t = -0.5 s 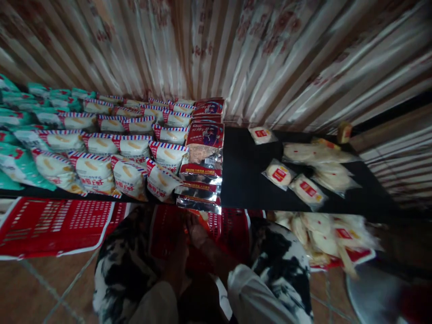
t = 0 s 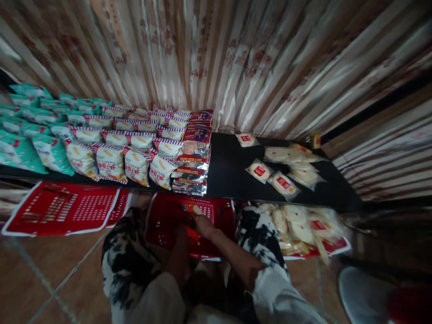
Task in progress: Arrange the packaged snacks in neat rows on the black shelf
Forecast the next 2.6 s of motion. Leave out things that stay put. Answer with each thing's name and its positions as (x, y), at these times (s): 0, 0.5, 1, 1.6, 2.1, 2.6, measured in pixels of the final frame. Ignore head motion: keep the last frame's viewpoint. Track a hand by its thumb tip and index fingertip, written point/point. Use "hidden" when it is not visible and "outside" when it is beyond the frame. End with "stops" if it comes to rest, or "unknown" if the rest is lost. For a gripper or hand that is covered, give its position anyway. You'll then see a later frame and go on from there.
orange snack packet: (185, 216) (201, 237) (263, 214) (248, 152) (232, 136) (230, 137)
right hand: (192, 225)/(188, 220) (219, 245)/(210, 243) (278, 219)/(260, 204) (252, 158)/(250, 151) (235, 143)/(234, 137) (241, 141)/(237, 138)

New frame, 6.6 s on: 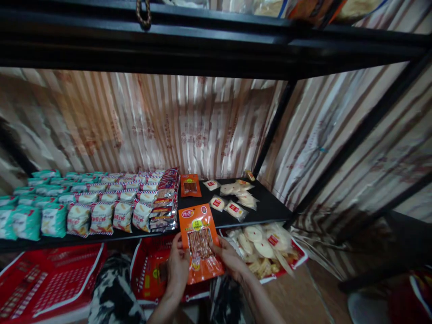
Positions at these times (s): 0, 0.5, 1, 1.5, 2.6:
orange snack packet: (200, 243) (205, 203) (194, 188) stops
left hand: (186, 249)/(181, 235) (199, 211)/(198, 204) (197, 199)/(196, 191) (194, 197)/(192, 193) (197, 198)/(194, 195)
right hand: (208, 242)/(204, 238) (212, 204)/(211, 201) (201, 188)/(202, 183) (198, 187)/(200, 184) (198, 190)/(198, 190)

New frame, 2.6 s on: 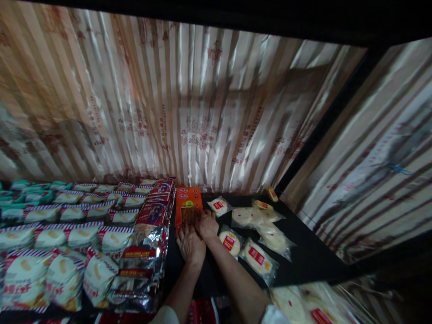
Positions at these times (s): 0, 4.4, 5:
left hand: (197, 235)/(192, 226) outside outside
right hand: (198, 218)/(198, 215) outside outside

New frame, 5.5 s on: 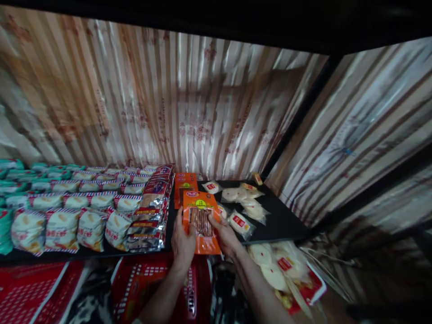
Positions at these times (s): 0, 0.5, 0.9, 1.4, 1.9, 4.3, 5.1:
orange snack packet: (201, 222) (194, 211) (189, 199) stops
orange snack packet: hidden hidden hidden hidden hidden (171, 292) (155, 303)
left hand: (189, 225)/(181, 209) (191, 223)/(192, 213) (194, 209)/(192, 203) (193, 212)/(191, 205) (192, 215)/(191, 207) unknown
right hand: (207, 216)/(204, 212) (198, 204)/(199, 199) (195, 195)/(196, 190) (193, 192)/(195, 193) (193, 193)/(195, 194) (172, 316)/(168, 316) outside

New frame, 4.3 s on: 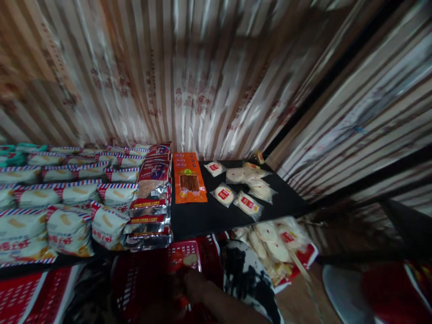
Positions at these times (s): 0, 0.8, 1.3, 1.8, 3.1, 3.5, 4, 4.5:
orange snack packet: (178, 274) (167, 296) (224, 280) (218, 249) (190, 188) stops
right hand: (181, 296)/(178, 297) outside (255, 301)/(229, 273) (239, 255)/(227, 241) (201, 184)/(200, 180) (202, 184)/(201, 184) (199, 187)/(199, 183) (197, 188)/(198, 181)

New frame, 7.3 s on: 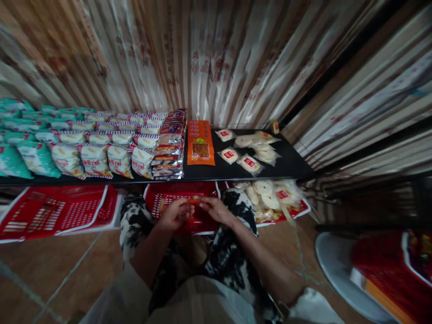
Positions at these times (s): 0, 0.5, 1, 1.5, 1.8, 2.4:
orange snack packet: (194, 210) (212, 201) (215, 174) (206, 156) (204, 154) (203, 155)
right hand: (200, 204)/(195, 203) (223, 198)/(215, 195) (223, 167)/(221, 165) (214, 149)/(216, 143) (212, 149)/(213, 146) (211, 149)/(211, 148)

